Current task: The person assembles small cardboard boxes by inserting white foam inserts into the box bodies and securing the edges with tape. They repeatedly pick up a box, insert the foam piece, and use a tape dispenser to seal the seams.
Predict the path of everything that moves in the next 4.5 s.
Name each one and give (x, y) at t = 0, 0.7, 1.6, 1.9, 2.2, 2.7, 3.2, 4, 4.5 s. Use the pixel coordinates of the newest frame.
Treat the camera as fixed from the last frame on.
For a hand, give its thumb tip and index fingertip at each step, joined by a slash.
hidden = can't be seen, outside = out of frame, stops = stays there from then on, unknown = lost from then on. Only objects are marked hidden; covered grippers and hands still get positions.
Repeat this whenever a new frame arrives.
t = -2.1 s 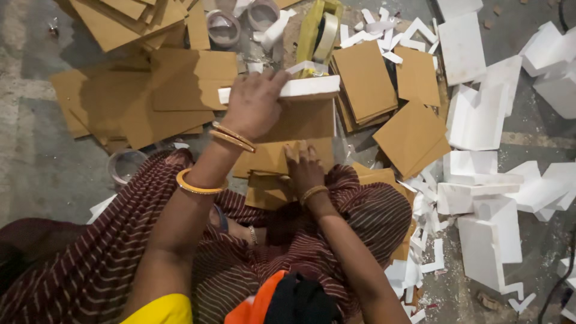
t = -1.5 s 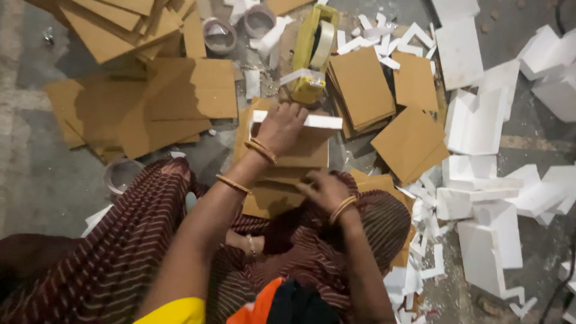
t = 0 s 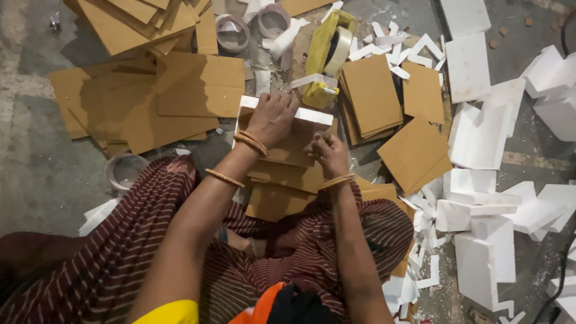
white foam corner piece lined with cardboard: (286, 133) (286, 135) (291, 150) (290, 148) (314, 155) (313, 155) (329, 153) (327, 155) (322, 160)
left hand: (287, 114)/(293, 99) (286, 120)/(294, 100) (295, 138)/(304, 129) (293, 136)/(302, 127) (281, 129)/(289, 116) (283, 135)/(290, 119) (301, 133)/(308, 118) (295, 130)/(302, 123) (292, 136)/(300, 126)
right hand: (317, 136)/(316, 136) (340, 117)/(338, 111) (332, 139)/(328, 133) (325, 155)/(330, 138) (360, 161)/(358, 137) (335, 81)/(330, 83) (307, 147)/(305, 142) (329, 109)/(329, 105) (311, 121)/(313, 121)

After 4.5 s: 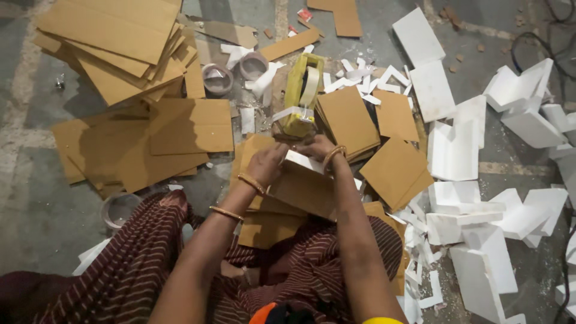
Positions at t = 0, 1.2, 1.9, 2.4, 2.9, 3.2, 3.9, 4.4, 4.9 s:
white foam corner piece lined with cardboard: (311, 183) (303, 189) (332, 134) hidden hidden hidden hidden hidden hidden
white L-shaped foam piece: (477, 279) (477, 279) (477, 279) (477, 279) (486, 262) (468, 280) (300, 186) (292, 188) (298, 186)
large creased brown cardboard sheet: hidden hidden (285, 174) (296, 171) (288, 173) (289, 175) (270, 183) (277, 164) (287, 159)
left hand: (278, 164)/(285, 153) (280, 179)/(287, 158) (285, 173)/(279, 164) (288, 186)/(293, 164) (278, 189)/(283, 145) (278, 186)/(282, 142) (265, 151)/(268, 140) (296, 175)/(285, 164) (295, 178)/(302, 163)
right hand: (296, 147)/(298, 148) (307, 182)/(315, 168) (353, 170)/(358, 171) (389, 187)/(412, 183) (465, 284)/(491, 289) (473, 281)/(477, 293) (308, 221)/(301, 196) (287, 216)/(290, 184) (324, 185)/(342, 168)

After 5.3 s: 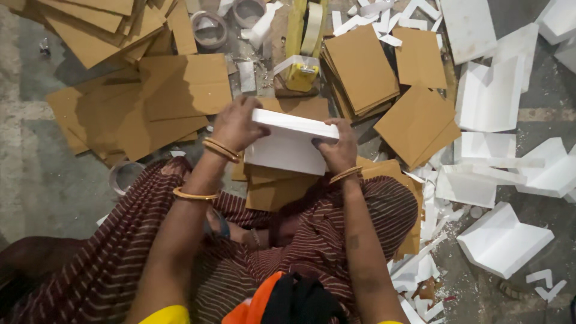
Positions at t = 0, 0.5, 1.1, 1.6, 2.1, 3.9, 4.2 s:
white L-shaped foam piece: (290, 140) (282, 138) (293, 135) (298, 137) (300, 135) (313, 121) (310, 127)
small brown cardboard sheet: (414, 124) (414, 124) (414, 124) (414, 124) (420, 122) (302, 146) (304, 148)
left hand: (270, 134)/(261, 108) (266, 130)/(260, 101) (285, 129)/(275, 105) (287, 127)/(280, 109) (287, 127)/(281, 111) (283, 116)/(285, 109) (285, 118)/(286, 114)
right hand: (315, 141)/(327, 124) (308, 135)/(318, 113) (318, 119)/(330, 93) (354, 112)/(356, 103) (382, 119)/(418, 114) (342, 138)/(345, 129) (316, 141)/(329, 120)

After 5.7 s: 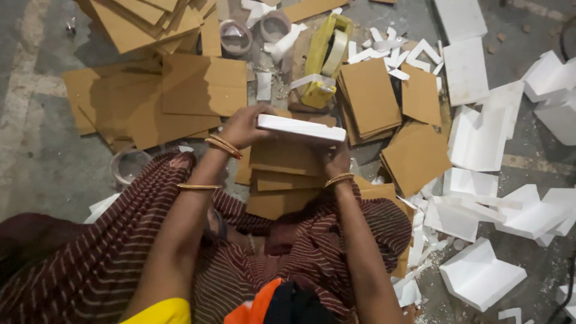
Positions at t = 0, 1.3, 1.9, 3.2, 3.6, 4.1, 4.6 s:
white L-shaped foam piece: (297, 137) (289, 122) (290, 124) (292, 137) (315, 145) (314, 143) (332, 143)
small brown cardboard sheet: (290, 155) (283, 142) (284, 144) (286, 153) (307, 157) (309, 158) (314, 157)
left hand: (274, 136)/(272, 115) (294, 112)/(296, 105) (292, 115)/(296, 106) (296, 126)/(304, 116) (284, 126)/(293, 109) (286, 130)/(295, 113) (303, 127)/(309, 108)
right hand: (321, 146)/(335, 128) (318, 139)/(317, 140) (334, 130)/(340, 119) (319, 144)/(329, 127) (344, 144)/(350, 130) (331, 82)/(331, 86) (306, 140)/(307, 136)

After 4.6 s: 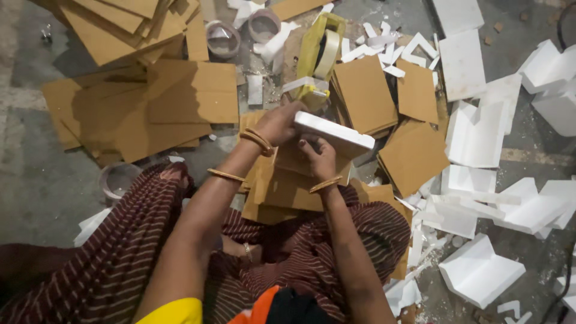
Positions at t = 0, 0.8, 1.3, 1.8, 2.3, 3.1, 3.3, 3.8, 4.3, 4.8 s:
white L-shaped foam piece: (328, 144) (326, 142) (320, 147) (319, 159) (325, 124) (304, 142) (287, 139) (290, 133) stops
small brown cardboard sheet: (311, 159) (317, 157) (314, 162) (315, 172) (318, 138) (306, 152) (292, 153) (293, 148) stops
left hand: (298, 129)/(303, 109) (291, 128)/(297, 107) (289, 132)/(295, 120) (290, 142)/(298, 130) (301, 147)/(291, 119) (274, 140)/(283, 124) (272, 128)/(282, 116) (287, 122)/(293, 111) (282, 124)/(291, 110) (282, 129)/(293, 113)
right hand: (302, 142)/(302, 137) (327, 110)/(328, 111) (314, 118)/(318, 118) (322, 129)/(331, 115) (344, 145)/(355, 127) (302, 174)/(304, 161) (293, 190)/(293, 185) (335, 85)/(332, 92) (323, 138)/(321, 139) (327, 138)/(330, 135)

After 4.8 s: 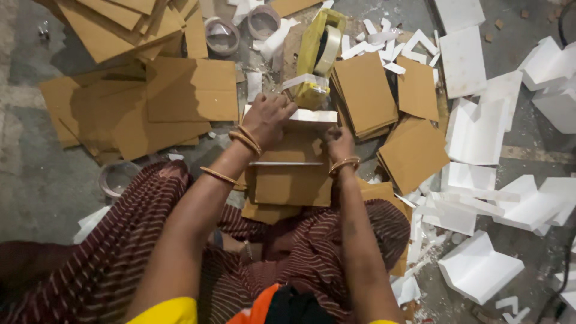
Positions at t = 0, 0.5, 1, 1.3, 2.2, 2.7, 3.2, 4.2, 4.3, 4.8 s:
white L-shaped foam piece: (290, 131) (288, 130) (290, 146) (292, 151) (314, 145) (318, 144) (324, 140) (320, 150) (318, 158) (318, 160)
small brown cardboard sheet: (292, 143) (291, 142) (288, 159) (289, 165) (310, 157) (308, 155) (318, 152) (316, 161) (314, 169) (313, 172)
left hand: (282, 126)/(292, 109) (279, 121)/(293, 108) (291, 129)/(299, 124) (292, 138)/(301, 131) (276, 127)/(282, 117) (287, 127)/(291, 115) (304, 129)/(299, 113) (288, 132)/(295, 122) (287, 141)/(296, 129) (286, 144)/(296, 131)
right hand: (327, 135)/(330, 132) (324, 101)/(319, 109) (324, 135)/(320, 125) (316, 139)/(318, 131) (352, 106)/(349, 96) (315, 133)/(314, 128) (301, 139)/(299, 137) (311, 120)/(309, 120) (313, 129)/(312, 130) (332, 129)/(338, 122)

